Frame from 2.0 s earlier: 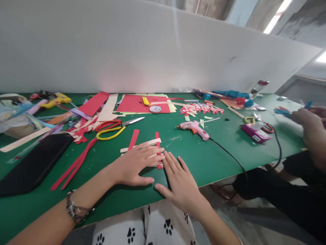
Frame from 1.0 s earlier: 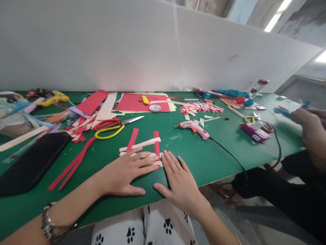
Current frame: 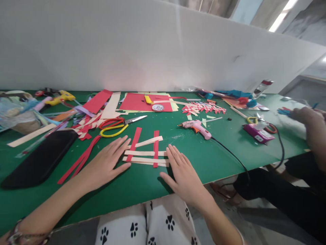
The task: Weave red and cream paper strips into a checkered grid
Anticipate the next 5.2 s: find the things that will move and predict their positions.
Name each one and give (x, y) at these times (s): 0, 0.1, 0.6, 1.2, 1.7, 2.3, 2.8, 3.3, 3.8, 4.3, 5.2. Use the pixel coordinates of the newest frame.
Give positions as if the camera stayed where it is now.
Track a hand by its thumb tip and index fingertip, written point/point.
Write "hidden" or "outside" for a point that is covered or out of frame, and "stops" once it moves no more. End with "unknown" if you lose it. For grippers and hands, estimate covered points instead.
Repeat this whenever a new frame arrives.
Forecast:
red paper strip: (156, 148) (156, 148) (156, 148) (156, 148) (154, 148) (154, 147) (151, 147) (150, 147) (144, 147) (138, 146) (137, 147)
cream paper strip: (143, 144) (143, 144) (142, 145) (143, 147) (143, 146) (144, 148) (145, 147) (144, 146) (142, 146) (140, 147) (138, 149)
cream paper strip: (146, 161) (146, 161) (145, 158) (142, 160) (142, 160) (142, 160) (143, 159) (141, 158) (139, 158) (137, 157) (134, 158)
left hand: (131, 165)/(132, 140) (130, 164)/(133, 143) (134, 162)/(140, 145) (131, 165)/(135, 148) (131, 165)/(135, 148) (129, 166)/(132, 158) (127, 163)/(128, 164) (126, 164)/(127, 163) (128, 161)/(128, 162) (129, 160)/(130, 160) (126, 159)/(127, 151)
right hand: (161, 172)/(165, 150) (162, 168)/(162, 147) (162, 159)/(158, 138) (160, 161)/(153, 137) (159, 160)/(149, 137) (159, 161)/(153, 144) (158, 164)/(148, 145) (156, 161)/(153, 150) (149, 163)/(146, 151) (141, 159)/(141, 149) (141, 163)/(138, 147)

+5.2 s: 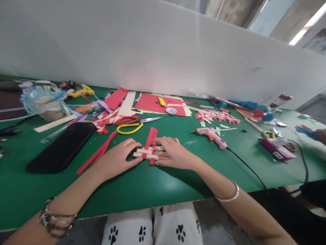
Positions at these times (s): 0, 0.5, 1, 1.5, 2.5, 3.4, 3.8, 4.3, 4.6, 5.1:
red paper strip: (148, 144) (148, 145) (148, 146) (147, 149) (149, 149) (150, 149) (151, 147) (147, 146) (147, 146) (142, 147)
red paper strip: (154, 146) (153, 148) (154, 149) (155, 151) (156, 153) (161, 152) (162, 151) (156, 149) (155, 149) (149, 148)
cream paper strip: (156, 148) (159, 150) (161, 150) (164, 149) (164, 149) (164, 149) (164, 149) (160, 146) (159, 146) (155, 145)
cream paper strip: (156, 153) (157, 155) (159, 156) (158, 159) (159, 161) (159, 159) (159, 159) (156, 156) (155, 155) (151, 153)
cream paper strip: (154, 157) (155, 159) (156, 161) (157, 163) (158, 169) (160, 168) (161, 168) (158, 168) (158, 167) (157, 163)
left hand: (143, 157)/(142, 149) (144, 154)/(145, 151) (139, 163)/(139, 157) (138, 167)/(140, 158) (147, 194)/(149, 168) (158, 209)/(160, 173) (163, 197)/(164, 167) (164, 189)/(161, 159) (164, 187)/(158, 158) (162, 181)/(152, 156)
right hand: (155, 162)/(153, 146) (157, 156)/(156, 146) (165, 152)/(164, 150) (168, 164)/(165, 162) (172, 169)/(162, 168) (170, 169)/(161, 167) (168, 170)/(161, 168) (168, 170)/(161, 168) (168, 169)/(162, 166) (167, 164)/(163, 161)

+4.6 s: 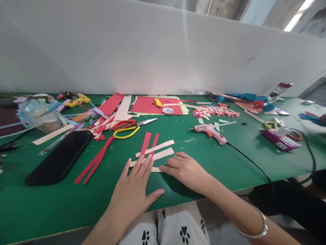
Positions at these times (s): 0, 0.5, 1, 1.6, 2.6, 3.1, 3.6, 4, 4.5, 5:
red paper strip: (152, 151) (147, 151) (148, 150) (151, 145) (146, 146) stops
cream paper strip: (153, 157) (149, 156) (148, 156) (157, 149) (153, 150) (152, 150) (152, 150) (153, 150) (152, 148) (155, 151)
cream paper strip: (157, 169) (156, 165) (159, 162) (165, 156) (165, 156) (164, 156) stops
left hand: (164, 189)/(156, 160) (161, 184)/(150, 159) (136, 173)/(132, 158) (142, 169)/(145, 164) (140, 175)/(148, 167) (142, 177)/(147, 168) (144, 179)/(147, 167) (159, 183)/(151, 165) stops
right hand: (167, 171)/(161, 168) (166, 165)/(162, 162) (166, 164)/(161, 157) (149, 167)/(149, 159) (150, 163)/(148, 163) (150, 161)/(147, 164) (155, 151)/(152, 151) (151, 151)/(153, 152) (153, 145)/(156, 150) (151, 151)/(154, 154)

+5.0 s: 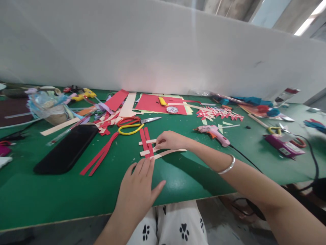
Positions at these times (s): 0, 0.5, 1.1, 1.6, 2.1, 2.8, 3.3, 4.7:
right hand: (155, 148)/(157, 151) (160, 149)/(164, 152) (155, 150)/(158, 154) (156, 151)/(160, 154) (156, 143)/(156, 142) (152, 141)/(157, 144) (154, 144)/(155, 142) (153, 138)/(154, 144)

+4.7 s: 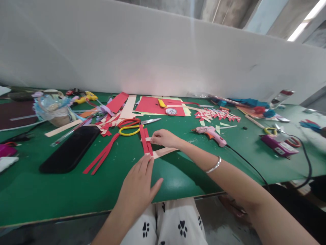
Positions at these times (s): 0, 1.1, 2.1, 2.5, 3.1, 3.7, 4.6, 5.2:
cream paper strip: (156, 140) (157, 144) (158, 144) (158, 143) (158, 143) (158, 146) (160, 149) (160, 149)
left hand: (161, 177)/(156, 161) (162, 178)/(157, 161) (156, 162)/(148, 145) (157, 163)/(148, 147) (165, 183)/(156, 160) (165, 183)/(154, 160) (165, 181)/(154, 158) (164, 182)/(155, 157)
right hand: (152, 139)/(154, 144) (152, 145)/(156, 145) (150, 143)/(153, 145) (151, 143)/(155, 146) (152, 143)/(155, 146) (152, 146)/(155, 150) (156, 149)/(158, 151) (155, 149)/(160, 151)

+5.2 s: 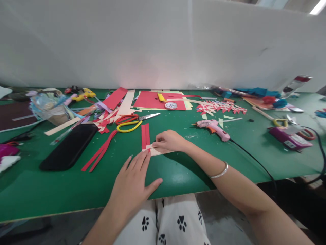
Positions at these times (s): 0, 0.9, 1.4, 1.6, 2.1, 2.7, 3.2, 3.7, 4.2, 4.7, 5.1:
left hand: (161, 179)/(153, 154) (161, 175)/(154, 148) (162, 176)/(154, 151) (162, 179)/(157, 153) (158, 179)/(155, 150) (148, 183)/(150, 153) (151, 185)/(152, 153) (150, 186)/(152, 153) (149, 184)/(151, 154) (145, 172)/(146, 148) (149, 156)/(150, 147)
right hand: (153, 145)/(159, 147) (165, 143)/(168, 145) (170, 141)/(170, 136) (169, 150)/(167, 145) (171, 146)/(168, 143) (167, 157)/(161, 156) (165, 159)/(160, 153) (170, 163)/(165, 151) (139, 169)/(145, 145) unknown

